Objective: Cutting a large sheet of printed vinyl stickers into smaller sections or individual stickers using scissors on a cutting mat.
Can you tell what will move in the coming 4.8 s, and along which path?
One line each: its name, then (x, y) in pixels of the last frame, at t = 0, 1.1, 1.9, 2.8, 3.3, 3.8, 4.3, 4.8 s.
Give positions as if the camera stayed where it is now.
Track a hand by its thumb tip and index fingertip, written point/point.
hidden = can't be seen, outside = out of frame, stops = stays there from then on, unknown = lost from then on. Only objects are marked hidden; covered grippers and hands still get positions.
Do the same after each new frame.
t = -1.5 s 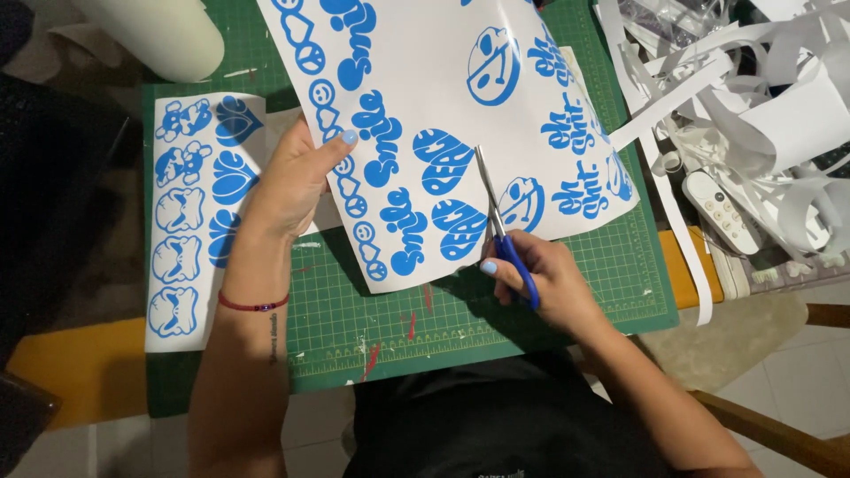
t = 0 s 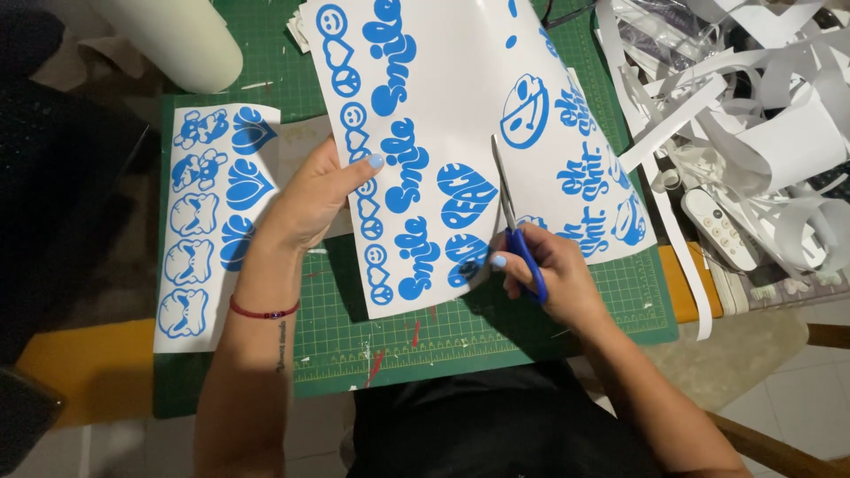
blue-handled scissors: (513, 231) (547, 182) (547, 179) (522, 214) (519, 221) (511, 241) (523, 292) (511, 340)
large sticker sheet with blue pandas and lettering: (478, 159) (465, 150) (465, 145) (478, 154) (487, 162) (498, 185) (500, 218) (486, 251)
left hand: (381, 156)/(393, 140) (368, 167)/(390, 149) (366, 168)/(387, 143) (378, 174)/(394, 139) (395, 177)/(406, 157) (402, 190)/(404, 162) (401, 229)/(398, 210) (389, 272)/(384, 254)
right hand: (497, 255)/(500, 254) (570, 212)/(551, 222) (572, 208)/(554, 208) (536, 243)/(521, 241) (513, 264)/(508, 255) (511, 274)/(505, 266) (492, 318)/(490, 314) (455, 343)/(458, 343)

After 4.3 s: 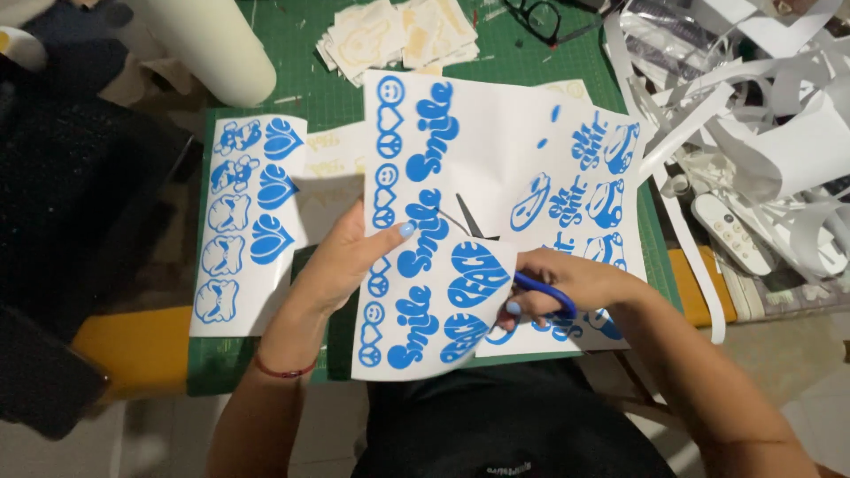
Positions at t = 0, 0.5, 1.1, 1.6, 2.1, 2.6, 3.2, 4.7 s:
blue-handled scissors: (526, 281) (516, 329) (515, 345) (506, 304) (512, 306) (452, 244) (470, 234) (478, 254)
large sticker sheet with blue pandas and lettering: (505, 212) (492, 245) (482, 244) (477, 243) (483, 242) (502, 243) (515, 240) (529, 243)
left hand: (414, 222)/(412, 206) (402, 262)/(398, 246) (400, 277)/(377, 241) (399, 275)/(377, 224) (405, 277)/(376, 219) (417, 278)/(376, 225) (428, 284)/(396, 230) (426, 292)/(426, 253)
right hand: (496, 304)/(496, 303) (462, 329)/(467, 333) (468, 328)/(463, 318) (488, 326)/(492, 330) (483, 330)/(469, 310) (461, 313)/(467, 297) (507, 281)/(505, 277) (470, 283)/(465, 281)

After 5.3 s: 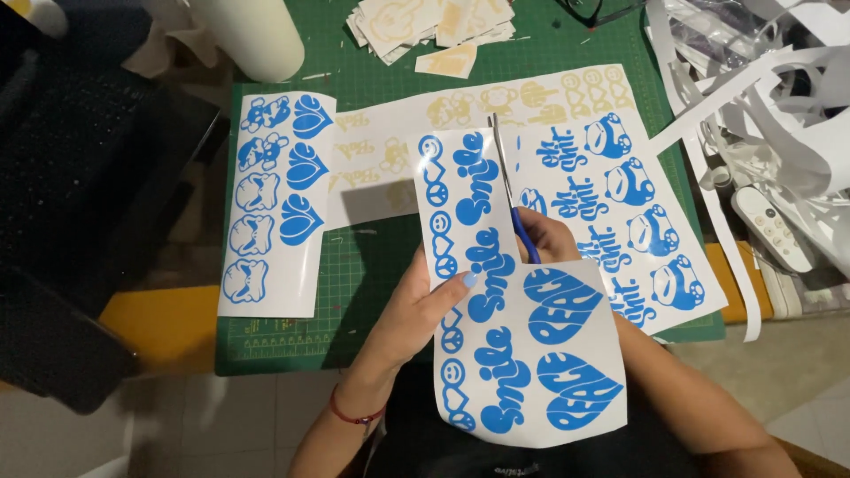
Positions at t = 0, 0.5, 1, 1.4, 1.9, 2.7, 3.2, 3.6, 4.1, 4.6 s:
blue-handled scissors: (514, 212) (523, 185) (545, 228) (583, 238) (715, 222) (680, 229) (690, 197) (721, 173) (507, 272) (499, 238)
large sticker sheet with blue pandas and lettering: (611, 219) (611, 219) (611, 219) (611, 219) (611, 219) (603, 220) (606, 186) (575, 175) (549, 171) (558, 182)
blue Smile and Peace sticker section: (511, 305) (474, 277) (279, 202) stops
left hand: (468, 278)/(469, 235) (440, 251)/(438, 228) (273, 182)/(268, 166) (259, 184)/(241, 163) (439, 203)/(422, 144) (487, 216)/(481, 139) (479, 167)/(469, 76) (455, 135)/(372, 65) (441, 137)/(396, 92) (455, 151)/(428, 99)
right hand: (486, 227)/(488, 239) (498, 206)/(494, 216) (530, 244)/(510, 241) (565, 265)/(549, 253) (687, 239)/(676, 219) (654, 255)/(644, 232) (649, 225)/(672, 182) (664, 200)/(695, 164) (500, 304)/(491, 293) (489, 262)/(485, 262)

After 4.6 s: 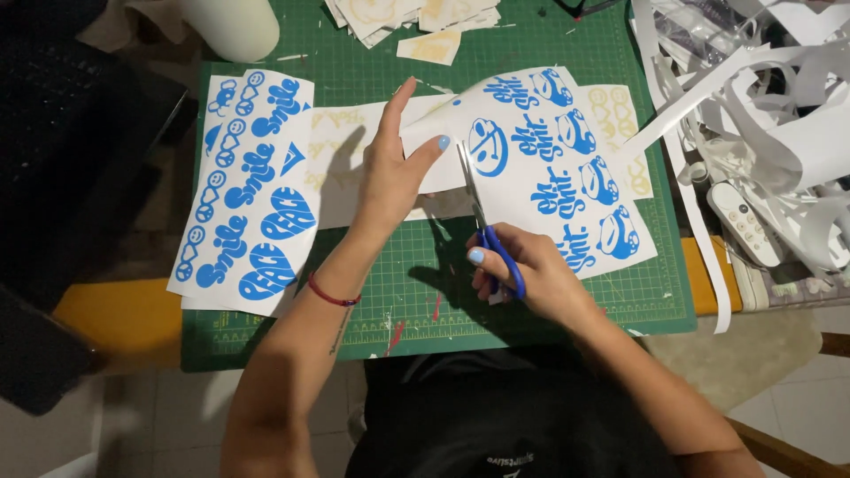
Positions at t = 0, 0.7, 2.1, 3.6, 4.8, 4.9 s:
blue-handled scissors: (483, 230) (488, 226) (485, 218) (523, 159) (623, 215) (614, 218)
large sticker sheet with blue pandas and lettering: (545, 173) (558, 166) (565, 190) (604, 193) stops
blank white backing paper offcut: hidden hidden hidden (470, 183) (828, 87) (828, 87)
left hand: (440, 139)/(412, 83) (445, 142)/(421, 77) (447, 141)/(410, 81) (482, 183)/(451, 96) (475, 188)/(457, 169) (482, 192)/(464, 166)
right hand: (473, 254)/(469, 254) (473, 248)/(476, 255) (462, 238)/(468, 243) (492, 183)/(503, 184) (597, 238)/(625, 199) (588, 236)/(617, 199)

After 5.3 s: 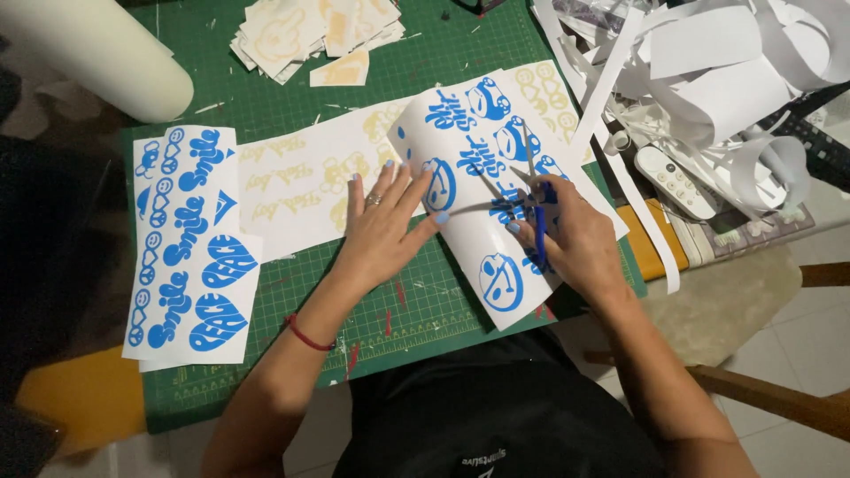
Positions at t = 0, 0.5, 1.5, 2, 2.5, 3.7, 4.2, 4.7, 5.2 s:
blue-handled scissors: (538, 197) (535, 197) (470, 274) (430, 241) (422, 225) (437, 206) (449, 197) (456, 184) (465, 165)
large sticker sheet with blue pandas and lettering: (494, 189) (516, 179) (324, 25) outside outside outside (443, 2) (475, 2) outside
left hand: (446, 216)/(429, 175) (467, 205)/(412, 165) (242, 52)/outside (254, 12)/outside (236, 5)/outside (287, 18)/outside (327, 29)/outside (351, 39)/outside (377, 54)/outside
right hand: (516, 224)/(542, 183) (510, 217)/(544, 179) (463, 316)/(454, 254) (413, 285)/(411, 225) (403, 275)/(401, 230) (409, 251)/(422, 226) (414, 238)/(425, 208) (421, 228)/(428, 187) (424, 210)/(436, 178)

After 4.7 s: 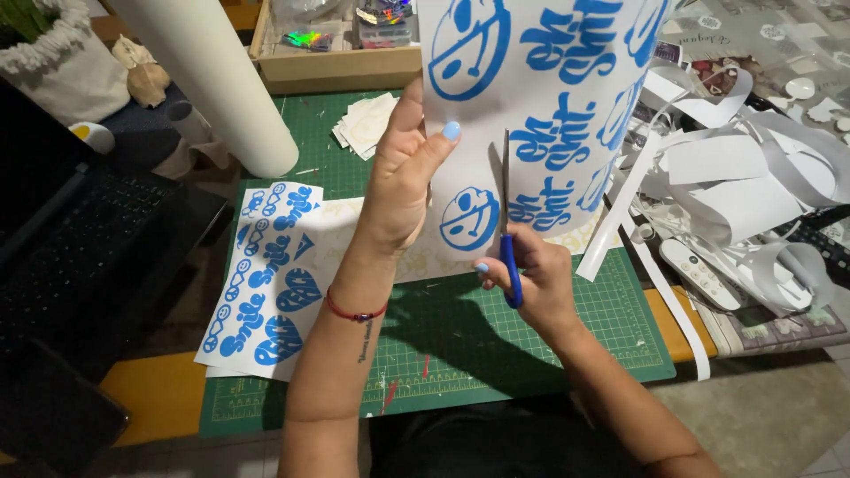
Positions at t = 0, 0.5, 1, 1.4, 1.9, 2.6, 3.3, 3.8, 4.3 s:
blue-handled scissors: (507, 235) (516, 221) (530, 209) (507, 231) (507, 228) (510, 224) (507, 233) (503, 233) (512, 225)
large sticker sheet with blue pandas and lettering: (547, 113) (565, 114) (564, 118) (528, 122) (551, 128) (573, 126) (552, 152) (575, 143) (600, 135)
left hand: (454, 128)/(444, 68) (469, 138)/(463, 75) (483, 149)/(484, 73) (456, 143)/(473, 91) (457, 130)/(492, 105) (465, 136)/(502, 120) (471, 142)/(501, 124) (454, 134)/(488, 117) (472, 144)/(506, 132)
right hand: (477, 265)/(484, 237) (482, 251)/(492, 230) (486, 234)/(504, 218) (474, 262)/(495, 242) (471, 259)/(488, 237) (475, 253)/(489, 236) (475, 262)/(491, 244) (468, 264)/(484, 246) (470, 248)/(487, 235)

